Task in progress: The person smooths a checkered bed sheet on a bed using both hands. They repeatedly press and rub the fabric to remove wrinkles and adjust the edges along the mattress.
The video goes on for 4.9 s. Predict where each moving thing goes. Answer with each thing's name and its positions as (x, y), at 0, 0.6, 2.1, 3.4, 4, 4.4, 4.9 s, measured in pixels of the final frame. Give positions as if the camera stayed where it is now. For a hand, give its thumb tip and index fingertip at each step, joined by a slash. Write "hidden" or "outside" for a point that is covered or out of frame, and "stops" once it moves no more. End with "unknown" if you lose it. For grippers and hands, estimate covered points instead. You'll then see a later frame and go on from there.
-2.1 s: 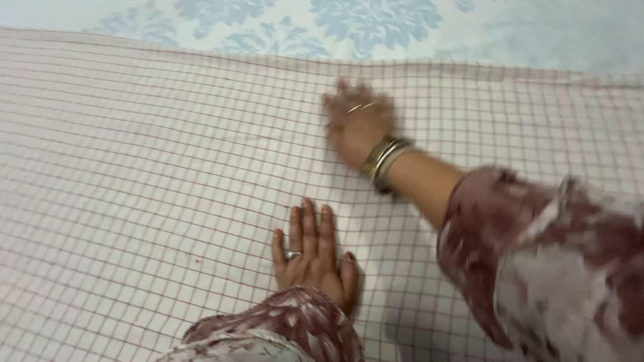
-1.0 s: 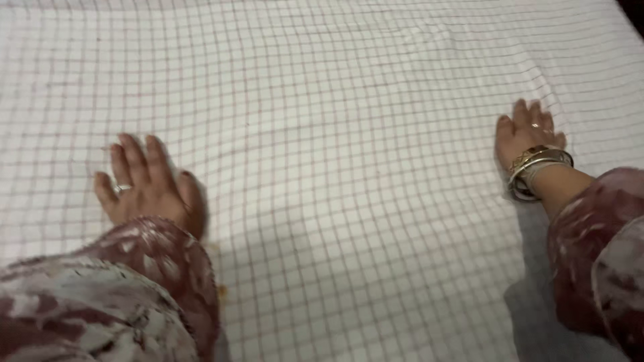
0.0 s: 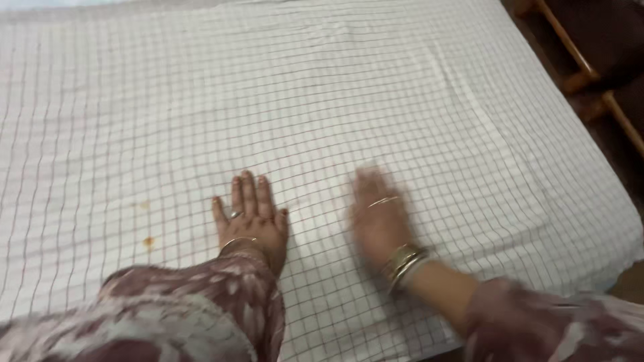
white and red checkered sheet: (272, 151) (285, 148) (212, 150) (213, 154) (215, 134) (180, 133) (220, 119)
left hand: (281, 211)/(260, 180) (319, 244)/(297, 206) (286, 187)/(275, 154) (253, 173)/(225, 136) (261, 181)/(234, 140) (261, 184)/(238, 142) (254, 183)/(228, 141)
right hand: (355, 208)/(362, 172) (479, 207)/(511, 184) (339, 187)/(326, 165) (292, 173)/(268, 153) (263, 144)/(241, 117) (282, 51)/(286, 24) (363, 54)/(376, 29)

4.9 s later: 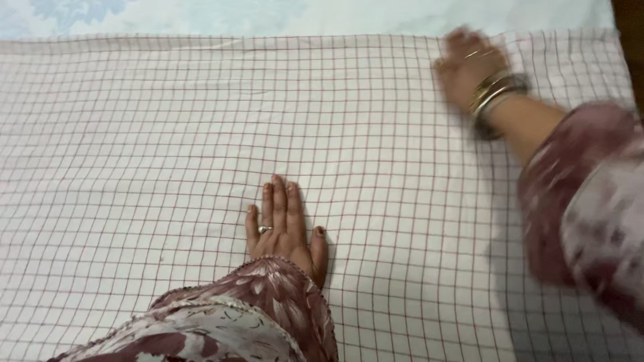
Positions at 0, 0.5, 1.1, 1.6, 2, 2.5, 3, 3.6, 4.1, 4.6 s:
white and red checkered sheet: (282, 171) (313, 177) (361, 200) (377, 308) (340, 312) (340, 312) (340, 312) (340, 312) (145, 231) (96, 238)
left hand: (315, 228)/(287, 181) (302, 224)/(270, 179) (289, 202)/(259, 161) (385, 243)/(344, 197) (488, 353)/(434, 288) (489, 326)/(423, 285) (500, 262)/(428, 233) (485, 194)/(409, 168) (304, 312)/(243, 306) (304, 277)/(256, 242)
right hand: (440, 62)/(456, 29) (486, 78)/(483, 52) (543, 116)/(565, 90) (576, 287)/(612, 229) outside outside outside (475, 122)/(435, 95) (373, 126)/(344, 93) (295, 165)/(284, 111)

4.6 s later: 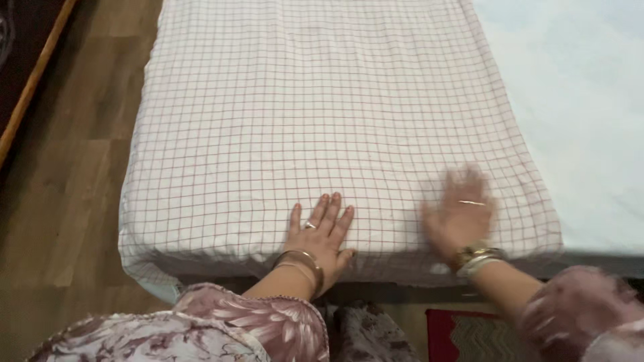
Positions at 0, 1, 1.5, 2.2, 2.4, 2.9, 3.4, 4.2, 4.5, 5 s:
white and red checkered sheet: (322, 131) (280, 151) (269, 157) (333, 159) (334, 161) (335, 149) (322, 119) (248, 69) (231, 56) (237, 64)
left hand: (350, 255)/(349, 209) (147, 252)/(158, 268) (139, 284)/(114, 291) (339, 270)/(293, 205) (342, 247)/(293, 204) (357, 252)/(306, 199) (338, 241)/(302, 202) (258, 158)/(253, 130) (218, 144)/(212, 121) (261, 119)/(263, 99)
right hand: (416, 198)/(447, 163) (344, 243)/(351, 186) (345, 241)/(350, 184) (483, 197)/(500, 166) (521, 210)/(553, 187) (515, 208)/(543, 184) (427, 196)/(440, 166) (293, 158)/(299, 132) (304, 131)/(317, 108) (286, 121)/(293, 100)

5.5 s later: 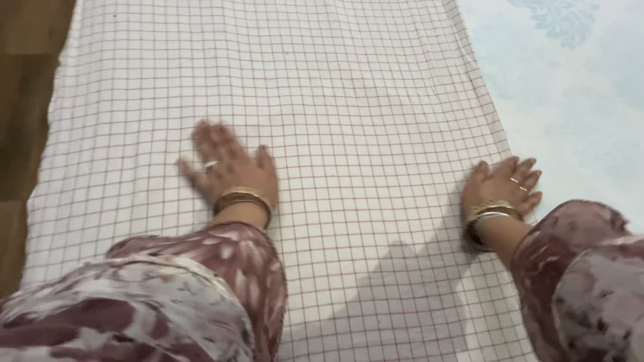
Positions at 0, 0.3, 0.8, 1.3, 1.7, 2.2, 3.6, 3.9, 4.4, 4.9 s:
white and red checkered sheet: (287, 141) (315, 127) (357, 130) (360, 126) (363, 130) (369, 145) (392, 94) stops
left hand: (261, 151)/(219, 124) (354, 161)/(342, 122) (381, 181)/(375, 132) (387, 181)/(372, 136) (391, 170)/(375, 127) (392, 160)/(368, 123) (507, 157)/(486, 117) (518, 157)/(505, 118) (520, 131)/(506, 93) (522, 117)/(495, 87)
right hand: (475, 164)/(512, 151) (363, 165)/(363, 131) (590, 169)/(632, 170) (508, 150)/(537, 129) (578, 160)/(618, 144) outside outside (559, 117)/(567, 83) outside outside

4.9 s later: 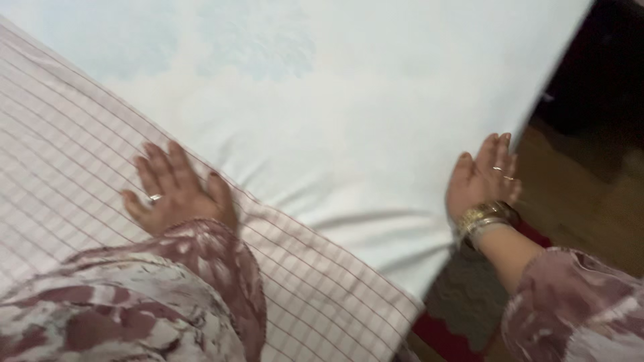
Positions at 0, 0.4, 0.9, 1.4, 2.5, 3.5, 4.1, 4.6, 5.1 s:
left hand: (211, 172)/(166, 147) (199, 184)/(155, 165) (346, 218)/(311, 181) (365, 211)/(330, 175) (345, 235)/(322, 181) (349, 226)/(336, 171) (345, 221)/(327, 166) (310, 195)/(274, 143) (245, 301)/(208, 259)
right hand: (463, 159)/(496, 138) (348, 237)/(363, 192) (410, 240)/(416, 205) (422, 217)/(432, 186) (412, 150)/(435, 112) (536, 98)/(615, 85) (498, 165)/(569, 163) (409, 222)/(437, 189) (313, 260)/(324, 213)

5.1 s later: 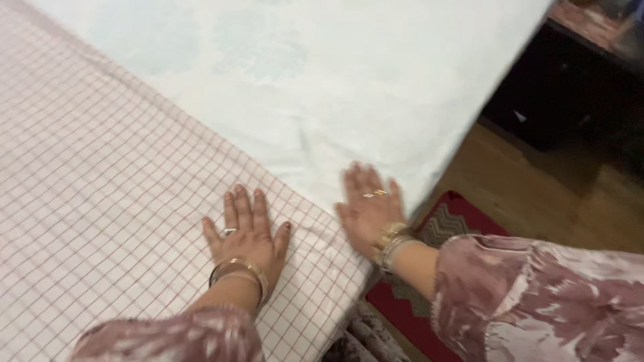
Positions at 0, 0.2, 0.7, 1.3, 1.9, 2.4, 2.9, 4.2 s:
white and red checkered sheet: (126, 206) (126, 206) (70, 218) (13, 277) outside outside outside outside
left hand: (288, 226)/(259, 193) (288, 216)/(255, 181) (262, 261)/(243, 224) (172, 274)/(135, 257) outside outside outside unknown
right hand: (341, 206)/(352, 172) (398, 197)/(425, 180) (262, 235)/(260, 198) (256, 222)/(244, 184) (215, 244)/(185, 202) (212, 245)/(193, 198) outside/(192, 325) outside

